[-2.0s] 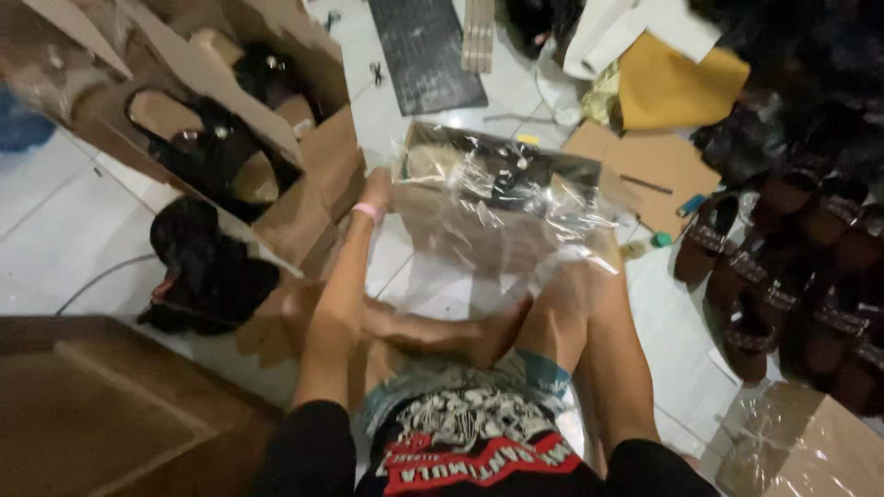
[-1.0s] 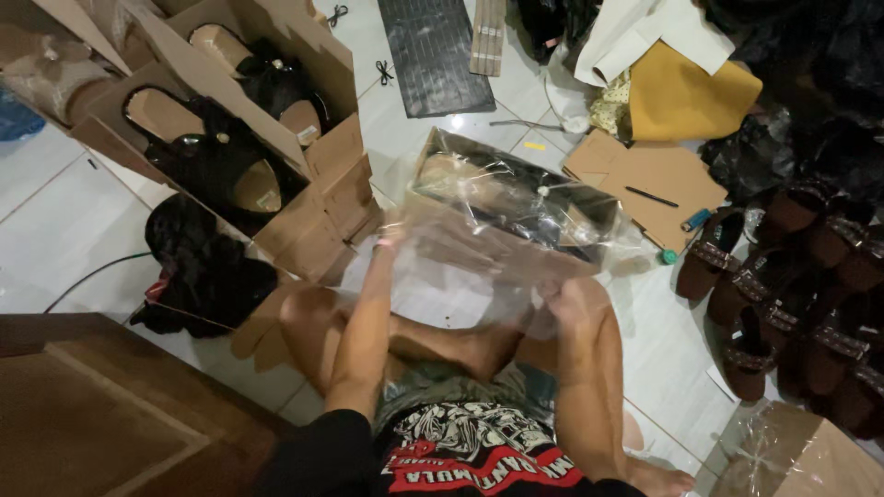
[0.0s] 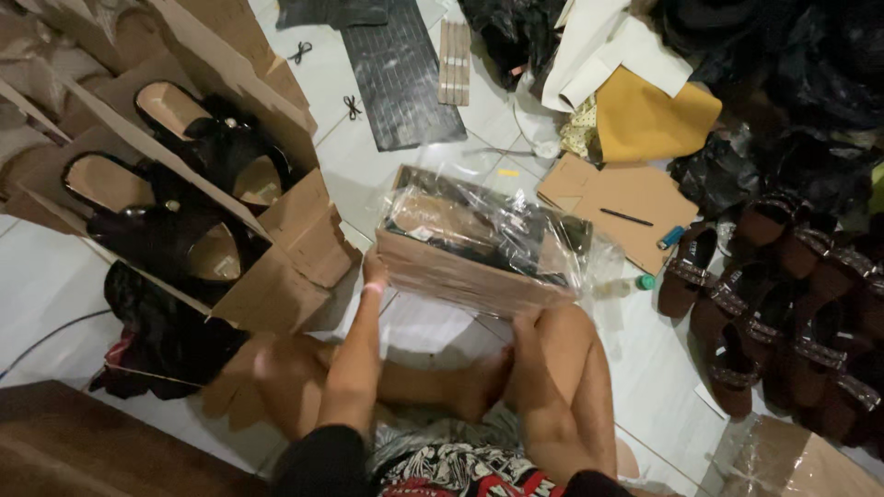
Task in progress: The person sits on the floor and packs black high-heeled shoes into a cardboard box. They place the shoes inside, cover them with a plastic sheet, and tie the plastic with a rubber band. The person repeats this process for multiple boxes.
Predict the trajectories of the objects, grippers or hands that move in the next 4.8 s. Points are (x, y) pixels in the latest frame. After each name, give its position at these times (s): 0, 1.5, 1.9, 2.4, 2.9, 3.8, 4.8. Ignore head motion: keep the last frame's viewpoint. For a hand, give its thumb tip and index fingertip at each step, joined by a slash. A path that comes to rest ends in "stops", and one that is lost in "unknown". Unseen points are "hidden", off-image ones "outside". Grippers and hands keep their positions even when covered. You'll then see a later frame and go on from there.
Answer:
stack of cardboard shoeboxes with black sandals: (479, 246) (458, 274) (432, 273) (412, 331) outside outside (533, 432)
clear plastic bag: (490, 237) (470, 280) (474, 281) (433, 322) outside outside (536, 432)
left hand: (387, 237)/(382, 240) (399, 136)/(401, 134) (401, 350)/(420, 299) (431, 346)/(418, 349) outside outside/(558, 466) (597, 489)/(526, 440)
right hand: (521, 360)/(535, 350) (588, 239)/(587, 273) (586, 212)/(560, 235) (458, 304)/(467, 290) outside outside (499, 412)/(513, 394)

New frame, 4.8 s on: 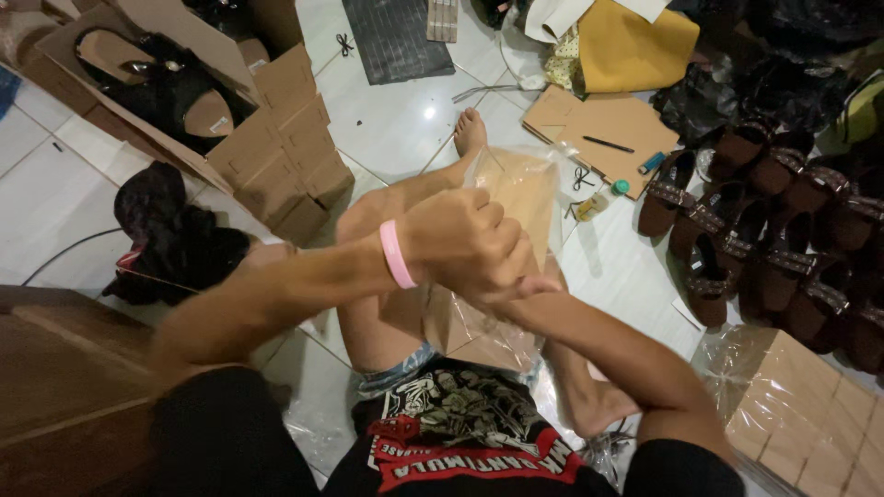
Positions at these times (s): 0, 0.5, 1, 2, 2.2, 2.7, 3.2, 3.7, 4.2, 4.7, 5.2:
stack of cardboard shoeboxes with black sandals: (495, 269) (494, 283) (498, 264) (499, 253) (503, 255) (506, 259) (509, 251) (497, 257) (501, 248) (508, 259) (488, 252)
clear plastic bag: (497, 269) (491, 283) (498, 265) (503, 249) (503, 251) (507, 259) (512, 249) (501, 260) (503, 255) (512, 262) (486, 253)
left hand: (542, 285)/(481, 251) (547, 283)/(530, 258) (516, 254)/(516, 237) (494, 269)/(495, 260) (493, 269)/(498, 252) (512, 282)/(506, 271) (523, 270)/(519, 264) (499, 249)/(511, 229) (470, 269)/(475, 255) (513, 271)/(521, 267) (471, 256)/(474, 248)
right hand: (470, 272)/(483, 257) (458, 272)/(461, 258) (515, 310)/(502, 285) (521, 230)/(543, 209) (513, 243)/(515, 230) (534, 287)/(520, 262) (533, 260)/(543, 260) (532, 280)/(528, 287) (537, 278)/(527, 289) (516, 278)/(524, 280) (486, 237)/(491, 229)

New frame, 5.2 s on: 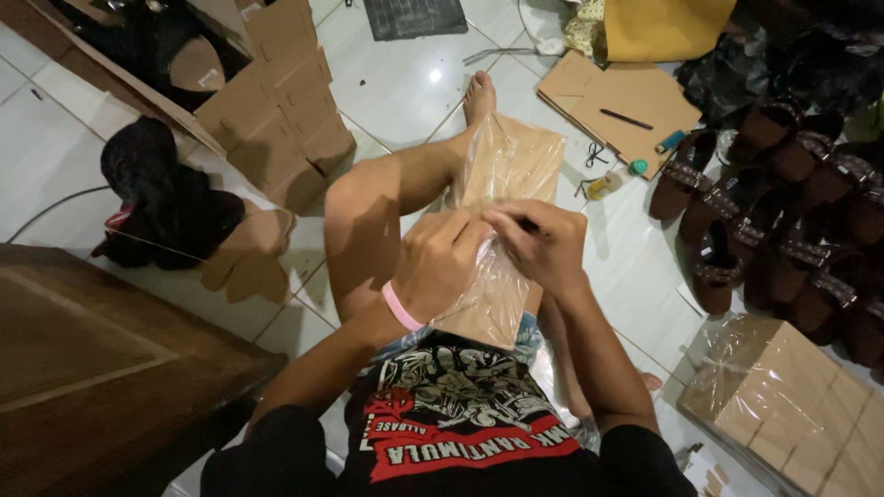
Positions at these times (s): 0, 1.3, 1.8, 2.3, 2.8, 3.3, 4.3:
stack of cardboard shoeboxes with black sandals: (500, 232) (480, 228) (383, 212) (572, 243) (871, 415) (836, 405) (836, 405)
clear plastic bag: (497, 232) (476, 226) (361, 208) (569, 239) (840, 408) (823, 398) (823, 398)
left hand: (480, 235)/(483, 226) (426, 213)/(436, 209) (348, 256)/(293, 191) (394, 304)/(326, 230) (638, 383)/(645, 335) (536, 361)/(531, 363) (548, 330)/(558, 315)
right hand: (497, 214)/(502, 206) (531, 230)/(527, 236) (463, 194)/(458, 221) (680, 248)/(713, 228) outside (591, 388)/(605, 379) (714, 419)/(738, 418)

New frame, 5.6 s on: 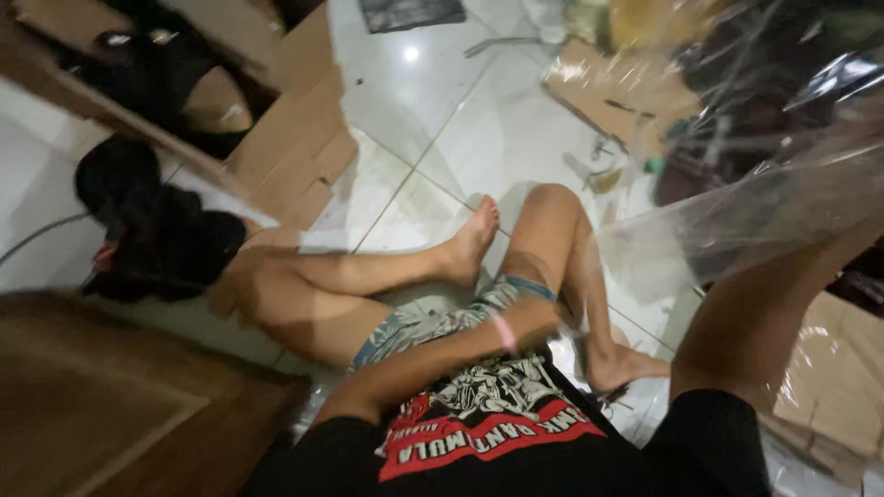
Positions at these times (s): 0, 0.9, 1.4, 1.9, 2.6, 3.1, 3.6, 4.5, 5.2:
stack of cardboard shoeboxes with black sandals: (283, 55) (283, 55) (283, 55) (283, 55) (283, 55) (283, 55) (283, 55) (404, 61) (439, 86)
clear plastic bag: (732, 152) (678, 186) (486, 221) (455, 206) (439, 214) (406, 242) (479, 234) stops
left hand: (560, 333)/(568, 330) (484, 152)/(482, 155) (492, 148)/(469, 155) (474, 113)/(453, 55) (414, 208)/(413, 205) (372, 204)/(366, 178) (394, 122)/(380, 74) (383, 149)/(333, 112) (384, 190)/(360, 177)
right hand: outside (849, 211)/(874, 189) (485, 166)/(471, 167) (511, 241)/(472, 233) (509, 212)/(489, 202) (410, 164)/(397, 173) (333, 146)/(319, 145) (452, 186)/(451, 162) (475, 202)/(472, 175)

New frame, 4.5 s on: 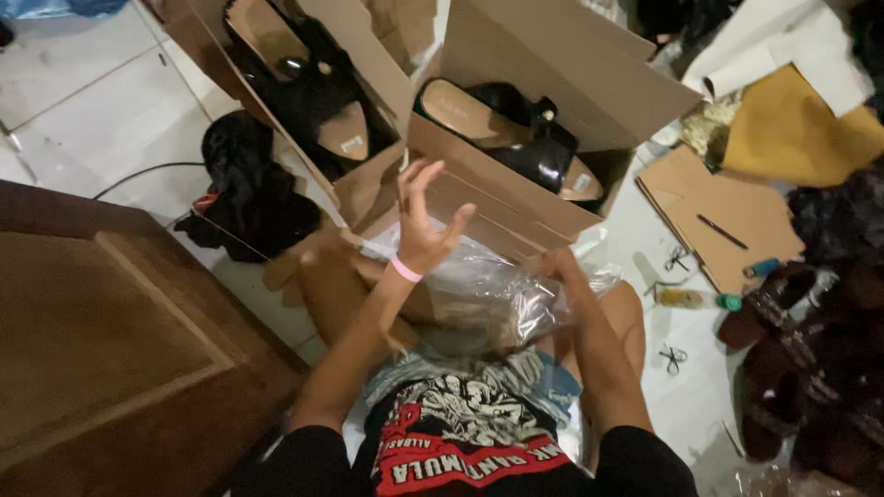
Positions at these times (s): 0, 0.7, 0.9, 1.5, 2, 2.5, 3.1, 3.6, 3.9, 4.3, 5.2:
stack of cardboard shoeboxes with black sandals: (522, 152) (544, 179) (560, 200) (574, 203) (571, 200) (563, 205) (579, 218) (568, 210) (569, 219) (561, 222) (568, 211)
clear plastic bag: (490, 290) (490, 290) (490, 290) (490, 290) (490, 290) (490, 290) (490, 290) (490, 290) (490, 290) (490, 290) (644, 366)
left hand: (471, 208)/(440, 165) (454, 231)/(438, 211) (459, 249)/(443, 230) (460, 244)/(451, 223) (470, 238)/(457, 210) (471, 234)/(448, 195) (470, 221)/(459, 177) (481, 208)/(470, 169) (488, 207)/(483, 198) (479, 181)/(504, 121) (628, 385)/(672, 334)
right hand: (519, 248)/(525, 223) (536, 271)/(542, 243) (557, 280)/(562, 257) (591, 220)/(584, 207) (638, 224)/(633, 213) (647, 231)/(647, 212) (675, 266)/(687, 209) (673, 271)/(680, 221) (634, 259)/(635, 251) (635, 257)/(636, 262) (681, 360)/(693, 369)

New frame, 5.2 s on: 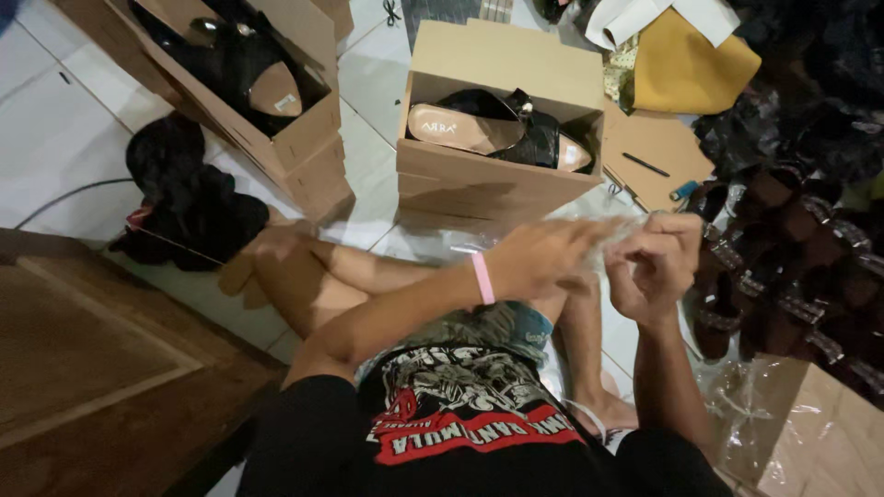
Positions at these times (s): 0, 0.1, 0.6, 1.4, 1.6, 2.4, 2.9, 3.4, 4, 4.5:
clear plastic bag: (587, 251) (577, 254) (560, 273) (521, 218) (512, 198) (506, 183) (508, 183) (502, 189) (504, 185) (505, 196)
left hand: (581, 285)/(608, 229) (568, 286)/(585, 251) (545, 286)/(552, 264) (401, 97)/(400, 109) (412, 82)/(403, 82) (399, 84)/(396, 87) (394, 81)/(387, 96) (392, 121)/(390, 137) (389, 160)/(397, 166) (391, 176)/(385, 180)
right hand: (619, 248)/(630, 251) (640, 257)/(647, 261) (602, 251)/(618, 241) (612, 135)/(614, 156) (612, 108)/(608, 125) (605, 103)/(602, 89) (576, 138)/(563, 145) (563, 180)/(552, 187) (559, 199)/(549, 205) (536, 196)/(529, 204)

